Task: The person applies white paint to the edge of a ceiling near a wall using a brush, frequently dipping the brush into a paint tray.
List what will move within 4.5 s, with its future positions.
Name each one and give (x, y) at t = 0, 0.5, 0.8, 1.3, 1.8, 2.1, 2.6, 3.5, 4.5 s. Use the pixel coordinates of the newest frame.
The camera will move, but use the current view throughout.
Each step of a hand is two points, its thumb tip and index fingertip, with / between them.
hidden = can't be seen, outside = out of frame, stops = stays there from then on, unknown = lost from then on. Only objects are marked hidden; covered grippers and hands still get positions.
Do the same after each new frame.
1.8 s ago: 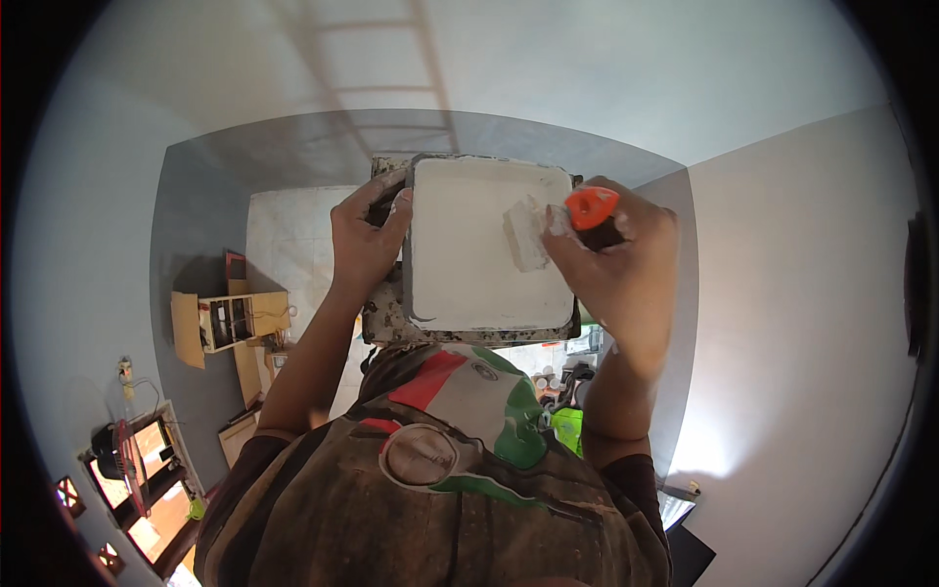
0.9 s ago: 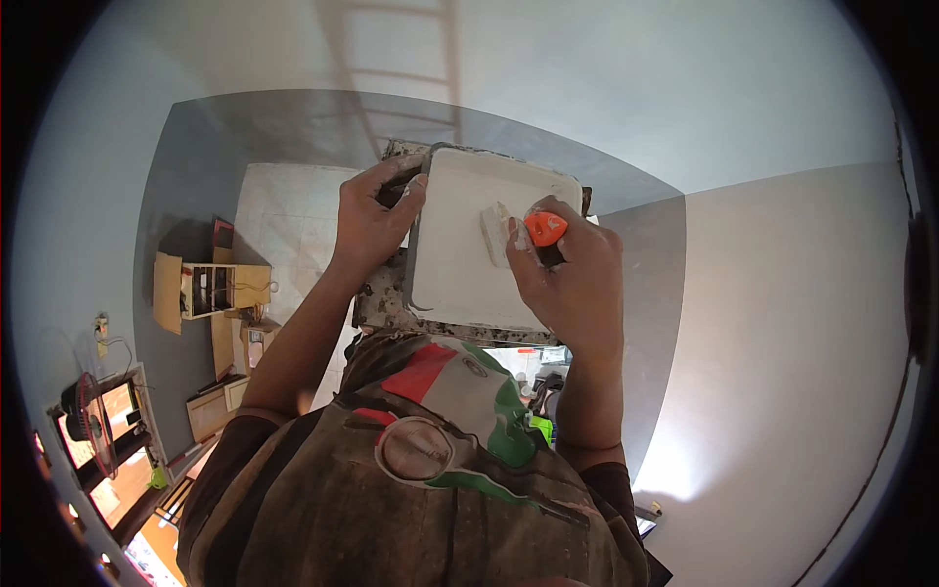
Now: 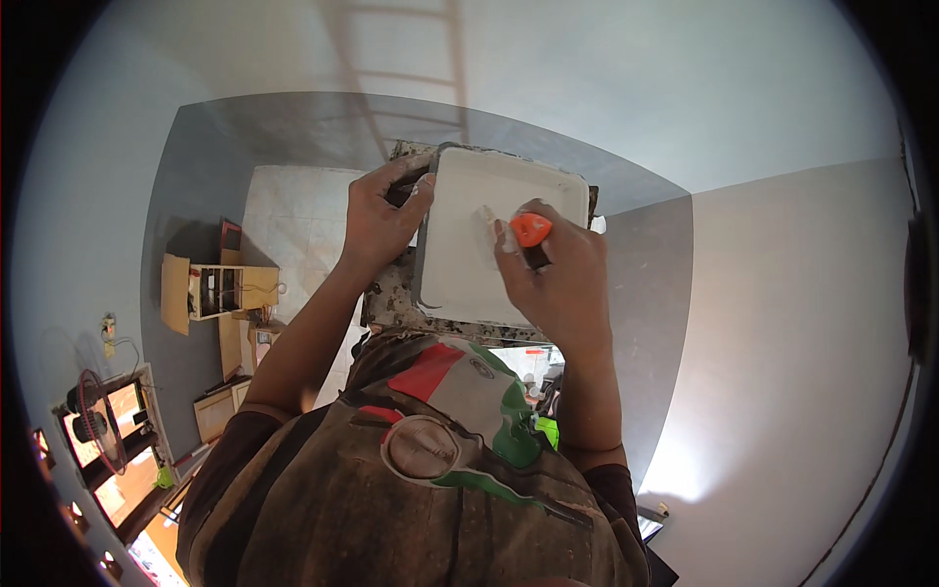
paintbrush with orange-tipped handle: (508, 230) (533, 225) (595, 234) (622, 253) (634, 259) (650, 266) (645, 286) (568, 387) (594, 335)
right hand: (506, 229)/(522, 232) (528, 219)/(547, 229) (619, 223)/(618, 234) (655, 247)/(653, 261) (663, 253)/(661, 267) (681, 262)/(680, 273) (673, 316)/(682, 302) (573, 452)/(574, 418) (611, 376)/(626, 360)

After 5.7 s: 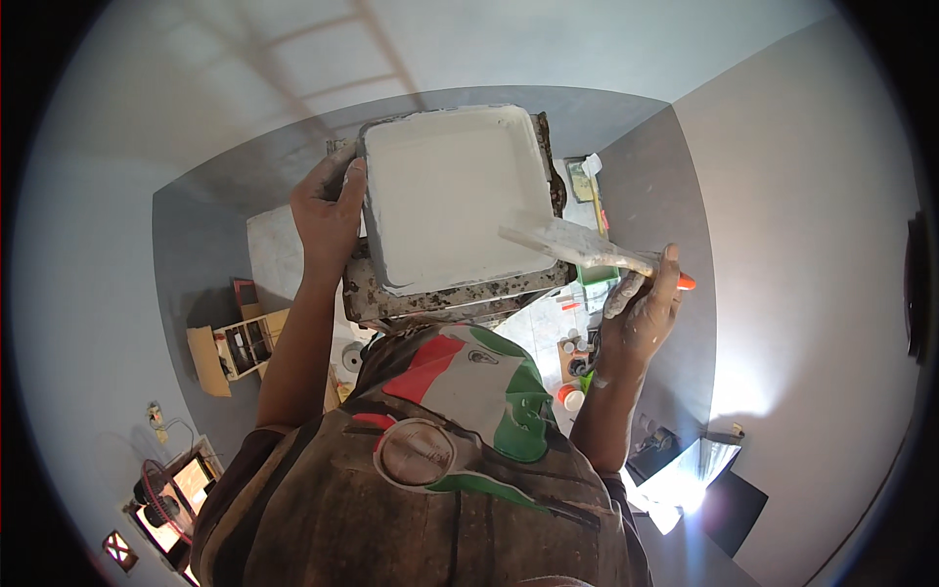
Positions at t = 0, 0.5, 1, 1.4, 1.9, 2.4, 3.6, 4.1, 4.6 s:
paintbrush with orange-tipped handle: (602, 252) (623, 247) (644, 266) (655, 255) hidden hidden hidden hidden hidden
left hand: (358, 164)/(359, 146) (356, 163)/(356, 148) (355, 169)/(354, 152) (341, 165)/(340, 145) (350, 153)/(351, 156) (347, 156)/(344, 181) (359, 160)/(360, 150) (359, 156)/(357, 150) (355, 154)/(357, 141)
right hand: (676, 254)/(654, 261) (693, 241)/(678, 278) (705, 289)/(694, 284) (657, 313)/(653, 285) (880, 415)/(889, 398) unknown

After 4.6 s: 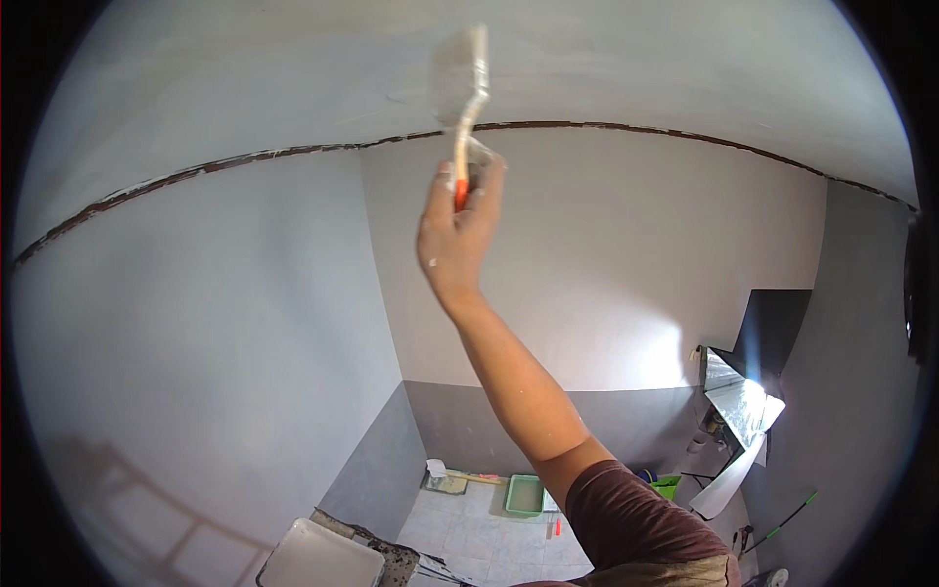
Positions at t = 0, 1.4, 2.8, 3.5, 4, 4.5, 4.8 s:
paintbrush with orange-tipped handle: (465, 114) (323, 73) (383, 95) (350, 94) (522, 62) (314, 114) (326, 75)
right hand: (449, 166)/(457, 151) (307, 144)/(324, 114) (403, 144)/(400, 111) (384, 130)/(378, 107) (491, 123)/(504, 118) (323, 166)/(324, 138) (350, 106)/(347, 84)

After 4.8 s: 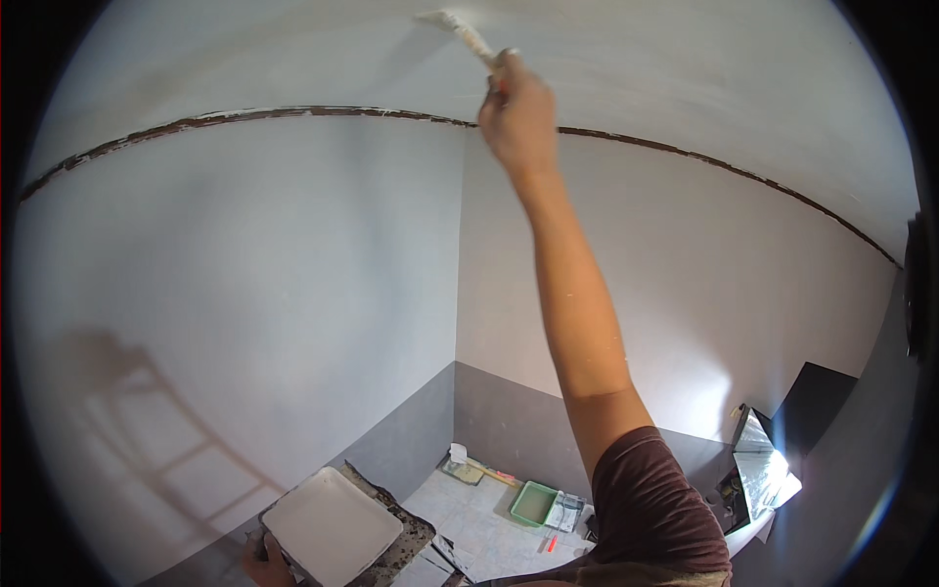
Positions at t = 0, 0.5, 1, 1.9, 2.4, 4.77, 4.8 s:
paintbrush with orange-tipped handle: (478, 47) (693, 90) (468, 65) (759, 151) (660, 105) (875, 212) (880, 214)
right hand: (497, 83)/(498, 60) (674, 134)/(689, 122) (455, 125)/(468, 90) (749, 174)/(753, 166) (652, 137)/(664, 126) (848, 210)/(848, 212) (859, 214)/(859, 218)

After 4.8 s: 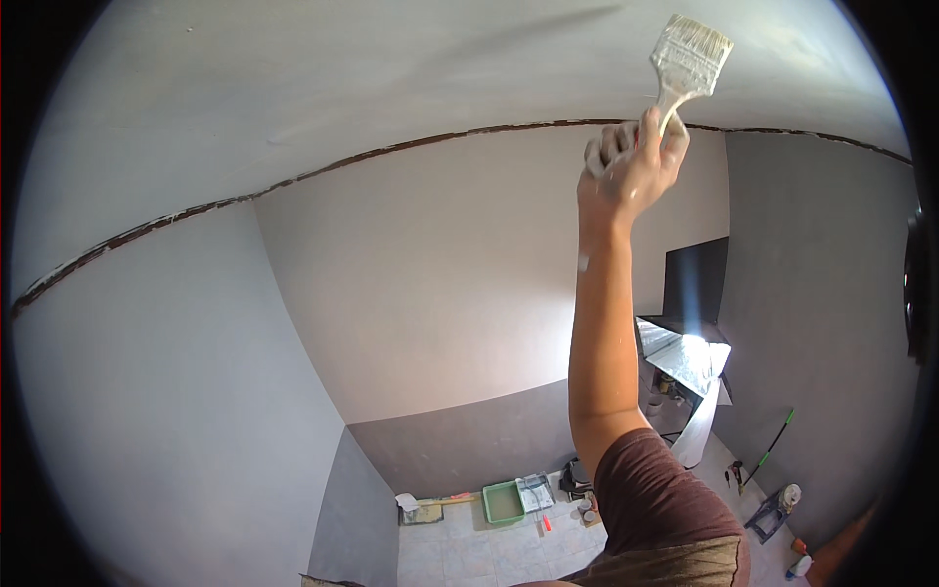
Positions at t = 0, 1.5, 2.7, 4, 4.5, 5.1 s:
paintbrush with orange-tipped handle: (673, 92) (298, 146) (209, 178) (276, 141) (507, 111) (327, 129)
right hand: (646, 105)/(648, 109) (329, 176)/(328, 156) (225, 211)/(221, 177) (292, 160)/(290, 144) (484, 128)/(485, 135) (346, 156)/(344, 140)

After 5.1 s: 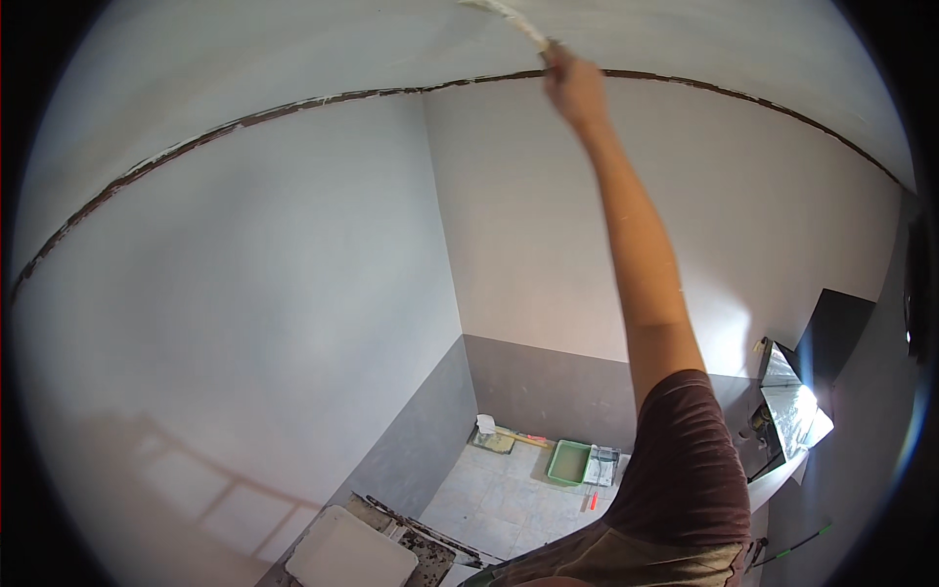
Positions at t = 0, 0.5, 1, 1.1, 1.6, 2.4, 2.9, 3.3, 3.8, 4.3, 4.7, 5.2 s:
paintbrush with orange-tipped handle: (525, 26) (754, 85) (445, 57) (489, 27) (709, 38) (645, 29) (624, 62) (603, 33) (728, 71) (455, 59) (508, 356) hidden
right hand: (546, 61)/(545, 43) (717, 91)/(717, 100) (469, 79)/(476, 81) (508, 51)/(520, 55) (718, 67)/(731, 82) (652, 41)/(668, 47) (635, 93)/(648, 108) (613, 49)/(631, 59) (701, 87)/(708, 96) (460, 98)/(472, 97) (513, 379)/(518, 371) (645, 568)/(650, 573)

